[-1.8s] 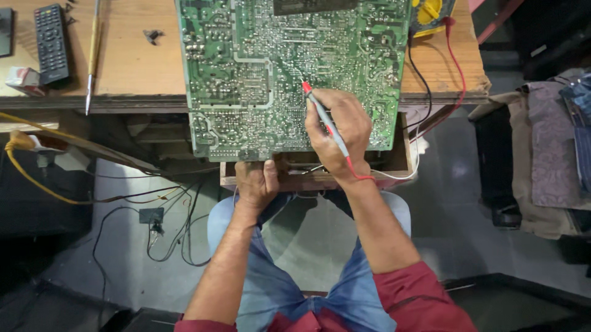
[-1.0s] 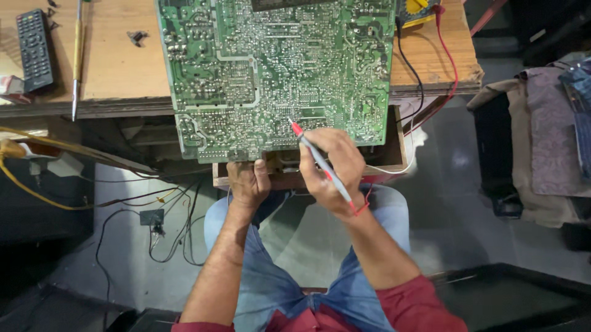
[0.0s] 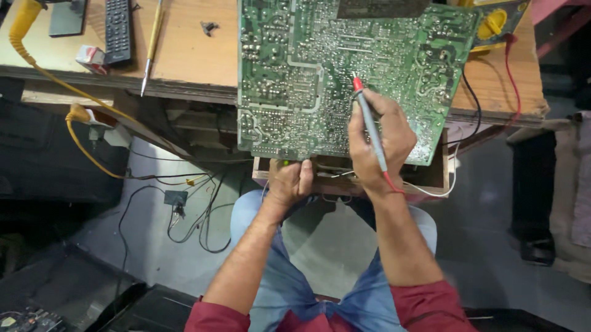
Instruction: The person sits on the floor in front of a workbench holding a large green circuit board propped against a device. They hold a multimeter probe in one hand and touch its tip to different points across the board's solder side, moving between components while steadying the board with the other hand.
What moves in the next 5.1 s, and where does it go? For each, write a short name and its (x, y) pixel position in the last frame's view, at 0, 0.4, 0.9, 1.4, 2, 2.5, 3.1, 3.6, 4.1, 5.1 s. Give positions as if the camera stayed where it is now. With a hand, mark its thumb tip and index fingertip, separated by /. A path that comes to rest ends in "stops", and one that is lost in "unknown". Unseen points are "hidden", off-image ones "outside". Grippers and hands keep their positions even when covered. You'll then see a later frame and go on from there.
grey and red multimeter probe: (370, 124) (381, 117) (370, 115) (374, 106) (374, 103) (370, 104) (377, 103) (361, 94) (349, 79) (338, 82)
left hand: (308, 163)/(311, 156) (310, 163)/(316, 159) stops
right hand: (356, 105)/(366, 93) (366, 94)/(375, 86) (354, 95)/(362, 85) (357, 87)/(365, 77) (356, 86)/(364, 75) (354, 88)/(361, 77) (359, 85)/(367, 74) (342, 77)/(349, 61) (331, 65)/(335, 48) (323, 68)/(326, 51)

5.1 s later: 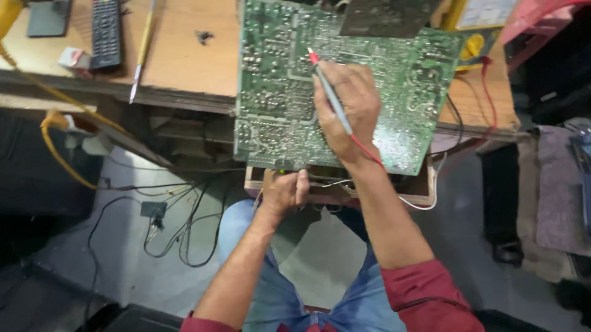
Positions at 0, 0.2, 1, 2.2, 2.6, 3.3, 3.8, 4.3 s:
grey and red multimeter probe: (331, 94) (328, 95) (327, 95) (326, 95) (327, 96) (336, 94) (347, 79) (342, 75)
right hand: (317, 80)/(321, 64) (313, 81)/(318, 65) (312, 81)/(318, 65) (312, 80)/(317, 63) (312, 80)/(318, 64) (321, 79)/(326, 65) (333, 62)/(337, 48) (329, 59)/(331, 42)

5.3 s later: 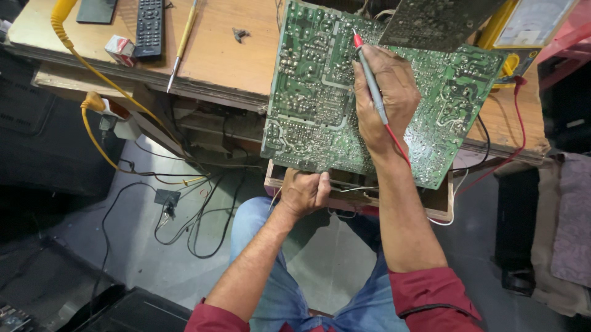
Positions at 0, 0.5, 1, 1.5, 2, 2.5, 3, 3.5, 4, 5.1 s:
grey and red multimeter probe: (371, 81) (373, 79) (366, 137) (425, 241) (415, 224) (388, 216) (382, 215) (377, 221) (374, 219) (360, 173)
left hand: (327, 175)/(323, 185) (328, 175)/(328, 179) (330, 174)/(324, 183) (330, 173)/(329, 176) (331, 171)/(330, 173) (335, 167)/(332, 172) (336, 169)/(333, 173) (337, 169)/(330, 176) (336, 168)/(331, 174) (334, 156)/(327, 168)
right hand: (357, 65)/(364, 47) (358, 66)/(365, 48) (352, 118)/(358, 107) (416, 223)/(420, 213) (406, 208)/(410, 199) (377, 198)/(382, 189) (370, 197)/(375, 189) (365, 204)/(370, 194) (364, 202)/(368, 193) (349, 157)/(356, 148)

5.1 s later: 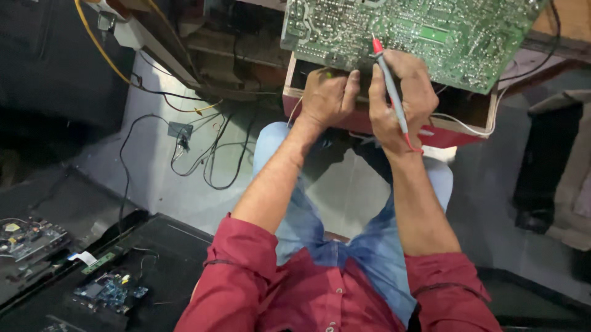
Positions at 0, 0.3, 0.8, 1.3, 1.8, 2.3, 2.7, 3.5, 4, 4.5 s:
grey and red multimeter probe: (391, 87) (385, 88) (381, 96) (383, 93) (377, 91) (373, 92) (374, 92) stops
left hand: (359, 74)/(349, 90) (357, 71)/(349, 88) (357, 70)/(355, 78) (354, 75)/(351, 81) (355, 77)/(351, 81) (356, 78)/(354, 82) (356, 78)/(354, 84) (357, 77)/(354, 83) (356, 77)/(352, 84) (355, 78)/(351, 87)
right hand: (379, 68)/(389, 55) (372, 69)/(382, 58) (369, 76)/(377, 63) (370, 74)/(379, 60) (365, 72)/(371, 59) (361, 75)/(367, 61) (361, 72)/(368, 60) stops

